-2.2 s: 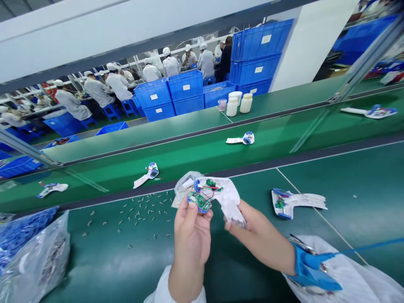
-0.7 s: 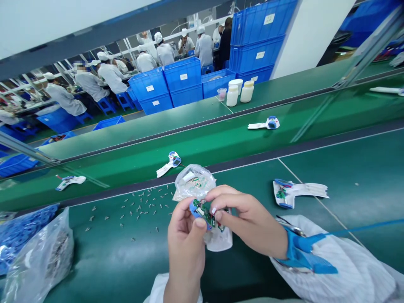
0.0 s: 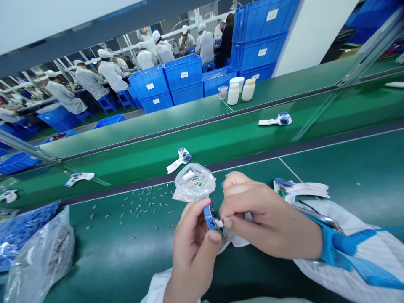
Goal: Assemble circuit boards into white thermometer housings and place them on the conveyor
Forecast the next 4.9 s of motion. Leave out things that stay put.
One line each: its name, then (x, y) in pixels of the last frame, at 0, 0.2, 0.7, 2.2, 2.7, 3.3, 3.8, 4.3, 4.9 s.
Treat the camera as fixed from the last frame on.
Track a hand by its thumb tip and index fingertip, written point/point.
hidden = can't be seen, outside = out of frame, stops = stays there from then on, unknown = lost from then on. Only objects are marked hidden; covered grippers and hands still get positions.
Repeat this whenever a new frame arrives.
white thermometer housing with circuit board: (222, 224) (224, 225) (224, 223) (262, 124) (283, 120) stops
white thermometer housing with circuit board: (181, 159) (181, 159) (181, 159) (181, 159) (215, 139) (204, 182) (216, 215) (231, 253) (230, 222)
left hand: (216, 227)/(211, 200) (217, 227)/(213, 201) (220, 228)/(215, 199) (242, 240)/(229, 204) (238, 249)/(237, 224) (206, 207)/(200, 194) (206, 227)/(213, 218) unknown
right hand: (225, 212)/(235, 230) (229, 212)/(239, 230) (231, 210)/(245, 230) (251, 127)/(251, 125) (207, 150)/(208, 146) (232, 160)/(227, 156) (246, 167)/(231, 166) (261, 188)/(242, 184) (258, 172)/(243, 174)

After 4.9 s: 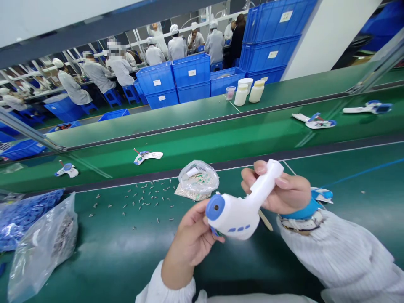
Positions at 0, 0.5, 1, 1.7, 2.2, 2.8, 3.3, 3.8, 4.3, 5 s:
white thermometer housing with circuit board: (241, 210) (206, 214) (212, 212) (227, 239) (228, 237) (224, 235) (223, 226) (239, 229) (251, 233) (252, 223)
left hand: (212, 217)/(218, 205) (199, 213)/(192, 197) (204, 213)/(199, 197) (204, 206)/(203, 193) (206, 207)/(204, 197) (212, 206)/(207, 198) (206, 206)/(202, 195) (213, 219)/(211, 200) (219, 224)/(217, 205) (222, 228)/(221, 204)
right hand: (265, 170)/(249, 172) (219, 192)/(216, 192) (209, 200)/(212, 211) (208, 206)/(188, 194) (219, 201)/(207, 194) (223, 228)/(227, 240) (225, 208)/(228, 222) (227, 208)/(240, 226) (236, 213)/(244, 236) (234, 214)/(252, 234)

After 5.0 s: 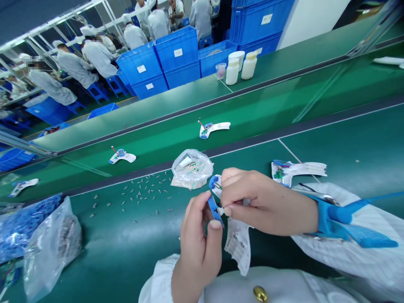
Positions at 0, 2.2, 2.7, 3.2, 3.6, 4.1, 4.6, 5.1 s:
white thermometer housing with circuit board: (214, 129) (234, 128) (257, 200) (238, 208) (215, 202) (206, 206) (199, 198) (209, 202)
right hand: (225, 202)/(244, 220) (239, 131)/(240, 129) (245, 199)/(241, 198) unknown

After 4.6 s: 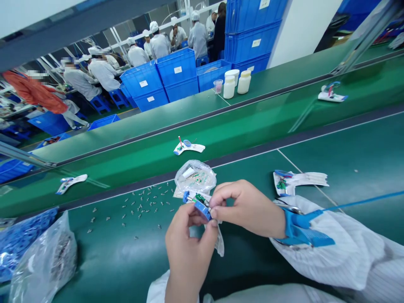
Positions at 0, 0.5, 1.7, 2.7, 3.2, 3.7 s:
white thermometer housing with circuit board: (205, 210) (214, 212) (213, 218) (226, 211) (237, 222) (234, 223)
left hand: (211, 217)/(206, 209) (213, 216)/(208, 209) (206, 212)/(199, 203) (216, 215)/(205, 199) (223, 224)/(213, 200) (226, 234)/(212, 196)
right hand: (210, 211)/(212, 216) (210, 209)/(211, 215) (210, 209)/(207, 212) (216, 204)/(232, 219) (227, 211)/(252, 227) (232, 214)/(255, 229)

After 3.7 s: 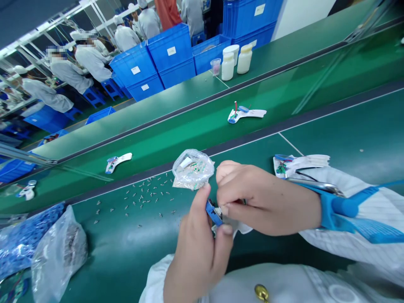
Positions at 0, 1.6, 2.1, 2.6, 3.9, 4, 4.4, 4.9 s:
white thermometer housing with circuit board: (222, 219) (252, 93) stops
white thermometer housing with circuit board: (246, 114) (269, 88) (261, 215) (240, 234) (176, 199) (178, 196) (184, 190) hidden
right hand: (228, 203)/(251, 217) (265, 105)/(262, 101) (273, 169)/(261, 177) (261, 189)/(250, 195) (203, 189)/(194, 188) (202, 192)/(195, 195) (216, 177)/(210, 184) (216, 187)/(222, 202)

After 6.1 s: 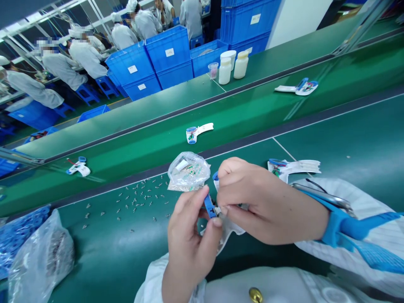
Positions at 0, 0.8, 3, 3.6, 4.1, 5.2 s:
white thermometer housing with circuit board: (221, 217) (233, 221) (228, 118) stops
white thermometer housing with circuit board: (199, 131) (199, 131) (240, 130) (255, 199) (231, 202) (201, 194)
left hand: (216, 214)/(213, 186) (227, 219)/(225, 204) (216, 197)/(216, 192) (228, 213)/(220, 178) (217, 215)/(206, 189) (189, 184)/(192, 173)
right hand: (227, 200)/(241, 219) (231, 208)/(257, 230) (249, 125)/(246, 121) (262, 242)/(250, 237) unknown

